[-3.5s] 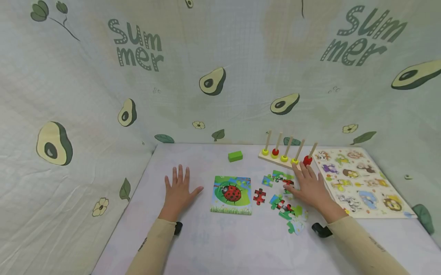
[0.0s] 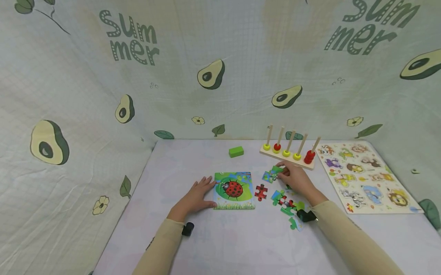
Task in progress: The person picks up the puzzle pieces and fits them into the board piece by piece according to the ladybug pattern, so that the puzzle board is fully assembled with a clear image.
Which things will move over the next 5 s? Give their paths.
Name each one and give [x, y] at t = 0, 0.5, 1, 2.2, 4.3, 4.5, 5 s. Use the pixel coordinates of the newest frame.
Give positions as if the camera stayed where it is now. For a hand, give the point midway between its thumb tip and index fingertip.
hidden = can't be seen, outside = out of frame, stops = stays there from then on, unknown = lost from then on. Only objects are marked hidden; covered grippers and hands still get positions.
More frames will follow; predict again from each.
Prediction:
green jigsaw corner piece: [277, 170] [275, 170] [271, 172] [244, 177] [221, 177] stops
right hand: [280, 172] [279, 171] [275, 172] [249, 177] [224, 180] stops

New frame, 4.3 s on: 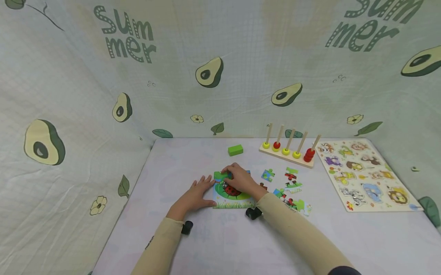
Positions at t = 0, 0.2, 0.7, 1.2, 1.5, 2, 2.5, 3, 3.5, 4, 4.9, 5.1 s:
right hand: [223, 179] [223, 179] [222, 181] [222, 182] [221, 182] [222, 180] [225, 178] [232, 178] [244, 178] [255, 179] [274, 183] [278, 186]

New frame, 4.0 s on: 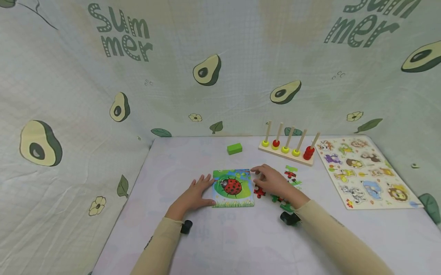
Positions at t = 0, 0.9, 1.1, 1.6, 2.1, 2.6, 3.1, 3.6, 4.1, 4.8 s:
blue and green jigsaw edge piece: [275, 199] [275, 199] [275, 199] [275, 199] [276, 193] [276, 193] [277, 194] [276, 193] [276, 187] [274, 181]
right hand: [254, 177] [274, 182] [277, 185] [279, 192] [280, 193] [281, 193] [281, 193] [281, 192] [283, 188] [281, 183]

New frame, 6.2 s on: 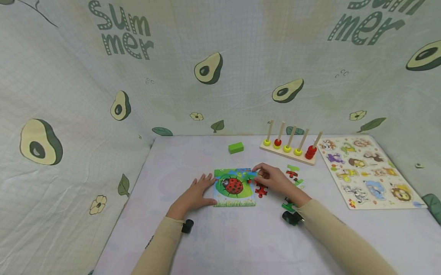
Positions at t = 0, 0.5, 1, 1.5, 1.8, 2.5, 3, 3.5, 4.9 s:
blue and green jigsaw edge piece: [250, 176] [241, 175] [235, 175] stops
right hand: [255, 177] [246, 175] [238, 174] [236, 175] [235, 176] [233, 180] stops

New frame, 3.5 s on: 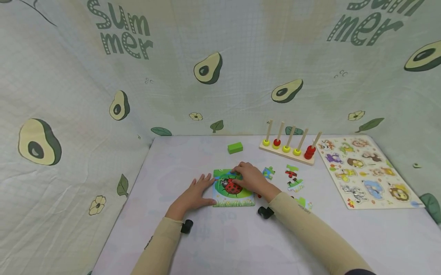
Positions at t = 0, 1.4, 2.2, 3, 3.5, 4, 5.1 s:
right hand: [233, 179] [231, 180] [233, 178] [247, 175] [262, 174] [266, 173] [269, 172]

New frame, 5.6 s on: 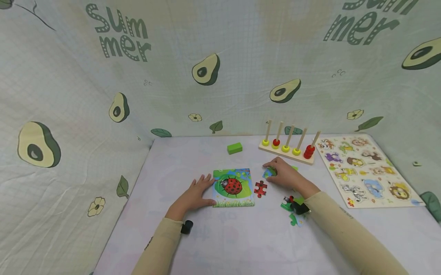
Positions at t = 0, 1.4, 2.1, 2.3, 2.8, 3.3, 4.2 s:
blue and green jigsaw corner piece: [269, 173] [275, 172] [271, 171] [269, 170] [264, 171] [256, 172] [243, 175]
right hand: [268, 175] [277, 172] [275, 169] [273, 168] [267, 170] [260, 172] [245, 175]

